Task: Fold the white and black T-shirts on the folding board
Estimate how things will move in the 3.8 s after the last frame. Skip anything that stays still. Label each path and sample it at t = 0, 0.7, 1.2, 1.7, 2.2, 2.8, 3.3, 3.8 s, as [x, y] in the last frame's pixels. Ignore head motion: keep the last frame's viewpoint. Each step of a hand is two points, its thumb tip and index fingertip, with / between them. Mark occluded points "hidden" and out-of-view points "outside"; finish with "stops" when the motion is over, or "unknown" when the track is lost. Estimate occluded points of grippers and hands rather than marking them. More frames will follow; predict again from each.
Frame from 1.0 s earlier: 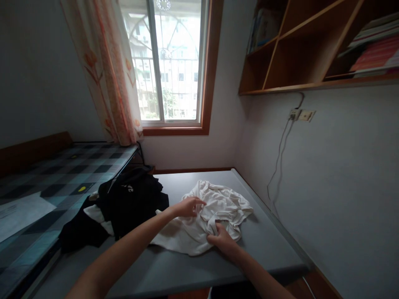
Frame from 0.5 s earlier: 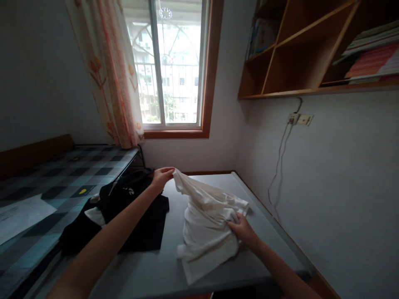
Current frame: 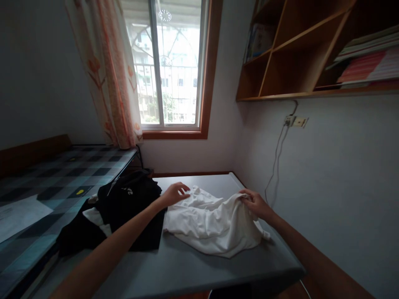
white T-shirt: [215, 223] [226, 227] [217, 237] [210, 227] [204, 162] [230, 231] [216, 234] [214, 223]
left hand: [190, 197]/[190, 192] [201, 196]/[200, 200] [167, 221]/[170, 220] [163, 225]/[165, 218] [166, 150]/[167, 148] [176, 173]/[180, 170] [186, 189]/[182, 190] [181, 177]/[179, 179]
right hand: [241, 197]/[238, 196] [265, 243]/[264, 235] [268, 273]/[259, 261] [238, 235]/[236, 225] [233, 152]/[232, 150] [255, 163]/[251, 164] [234, 192]/[237, 192] [233, 176]/[235, 176]

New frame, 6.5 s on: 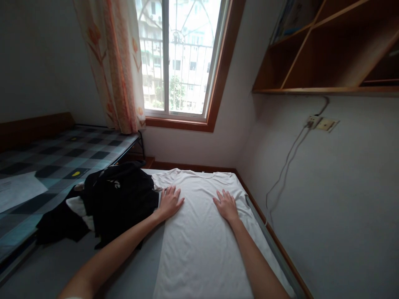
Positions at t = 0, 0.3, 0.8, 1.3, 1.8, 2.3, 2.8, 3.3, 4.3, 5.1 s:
white T-shirt: [204, 231] [202, 233] [197, 234] [195, 233] [198, 234] [188, 272] stops
black T-shirt with small white logo: [122, 202] [122, 202] [122, 202] [122, 202] [122, 202] [122, 202] [123, 205] [141, 216] hidden [201, 222]
left hand: [183, 198]/[180, 190] [181, 198]/[179, 188] [180, 196]/[178, 188] [181, 195]/[178, 186] [179, 199]/[179, 191] [171, 193]/[173, 186] [115, 163]/[115, 165] [156, 195]/[164, 183] [160, 181]/[164, 177] [175, 203]/[175, 198]
right hand: [214, 198]/[217, 191] [214, 198]/[217, 191] [217, 198]/[221, 191] [217, 196]/[221, 190] [221, 200]/[223, 194] [222, 202]/[223, 197] [222, 202]/[223, 197] [166, 201]/[169, 192] unknown

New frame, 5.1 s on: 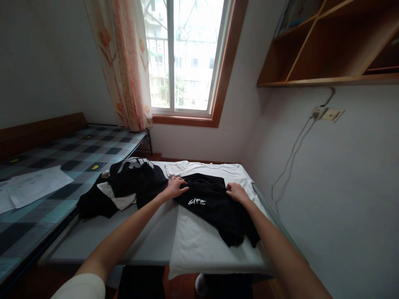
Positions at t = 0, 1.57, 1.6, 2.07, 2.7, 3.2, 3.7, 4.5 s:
black T-shirt with small white logo: [212, 206] [225, 208] [225, 208] [225, 205] [224, 207] [220, 198] [213, 204] [212, 196]
left hand: [188, 189]/[187, 186] [208, 199]/[214, 180] [208, 199]/[215, 181] [212, 196]/[223, 191] [214, 201]/[215, 201] [195, 158]/[190, 163] unknown
right hand: [227, 191]/[226, 190] [247, 185]/[246, 184] [247, 184]/[247, 184] [246, 183]/[243, 179] [240, 182]/[238, 181] [253, 169]/[246, 172] [239, 220]/[240, 215] [234, 197]/[228, 190]

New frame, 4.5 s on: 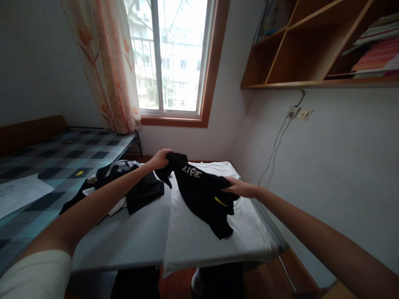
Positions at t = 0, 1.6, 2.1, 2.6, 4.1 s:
black T-shirt with small white logo: [203, 193] [214, 221] [212, 213] [215, 194] [203, 199]
left hand: [168, 161]/[172, 160] [189, 186]/[182, 187] [183, 173]/[182, 172] [183, 150]/[180, 153] [169, 163]/[165, 165]
right hand: [222, 192]/[217, 186] [227, 182]/[227, 181] [244, 174]/[242, 173] [277, 156]/[277, 149] [212, 165]/[216, 159]

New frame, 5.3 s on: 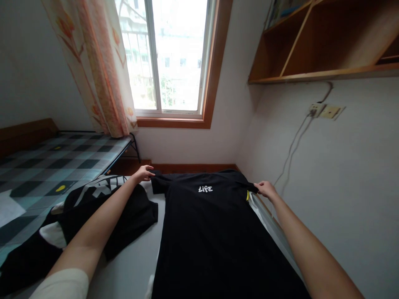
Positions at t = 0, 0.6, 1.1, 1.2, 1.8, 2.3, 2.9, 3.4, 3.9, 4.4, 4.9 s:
black T-shirt with small white logo: [212, 228] [212, 242] [217, 249] [219, 251] [219, 261] [228, 260] [207, 226] [207, 226] [209, 217] [209, 210] [220, 242]
left hand: [156, 176]/[155, 169] [166, 220]/[161, 221] [171, 244]/[161, 244] [172, 246]/[162, 244] outside/[171, 281] [163, 261]/[170, 250] [163, 256]/[167, 235] [172, 257]/[179, 237] [202, 288]/[214, 272] [206, 244]/[194, 248] outside
right hand: [253, 184]/[255, 187] [253, 212]/[258, 218] [267, 249]/[271, 251] [271, 254]/[270, 249] outside/[275, 258] [307, 253]/[285, 237] [273, 260]/[269, 252] [269, 258]/[271, 260] [243, 202]/[240, 197] [241, 194]/[241, 188] outside

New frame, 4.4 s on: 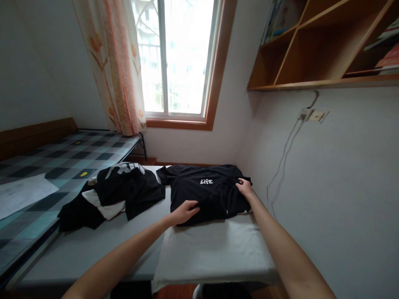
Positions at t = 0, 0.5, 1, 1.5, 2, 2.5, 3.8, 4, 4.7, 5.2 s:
black T-shirt with small white logo: [207, 195] [215, 215] [209, 221] stops
left hand: [203, 210]/[194, 215] [170, 258]/[176, 257] [178, 231]/[183, 214] [151, 275]/[172, 234] [171, 212]/[176, 200] [181, 195]/[181, 184] [169, 168]/[165, 171] [170, 171]/[167, 169] [173, 168]/[173, 169] [179, 175]/[179, 173]
right hand: [235, 183]/[235, 178] [284, 249]/[286, 254] [264, 220]/[258, 219] [225, 191]/[221, 192] [216, 188]/[216, 183] [215, 192]/[216, 184] [217, 195]/[218, 187] [217, 195]/[218, 187] [250, 181]/[255, 179] [254, 187]/[256, 189]

